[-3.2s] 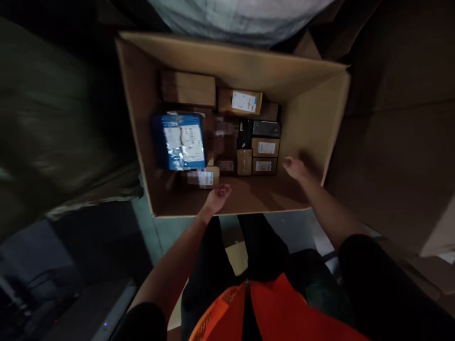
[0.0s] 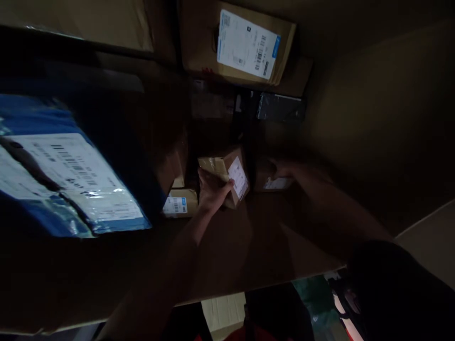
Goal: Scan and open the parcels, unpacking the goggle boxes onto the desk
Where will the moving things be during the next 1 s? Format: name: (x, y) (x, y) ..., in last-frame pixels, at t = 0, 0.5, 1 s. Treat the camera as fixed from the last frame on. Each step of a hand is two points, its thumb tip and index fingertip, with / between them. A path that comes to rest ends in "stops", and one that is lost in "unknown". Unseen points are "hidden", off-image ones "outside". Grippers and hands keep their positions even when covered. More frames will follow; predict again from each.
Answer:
small taped brown cardboard box: (224, 176) (288, 179) (277, 186)
left hand: (231, 181)/(200, 163) (281, 198)/(276, 182) (257, 173)/(255, 174)
right hand: (273, 182)/(266, 157) (294, 159)/(289, 152) (273, 172)/(268, 170)

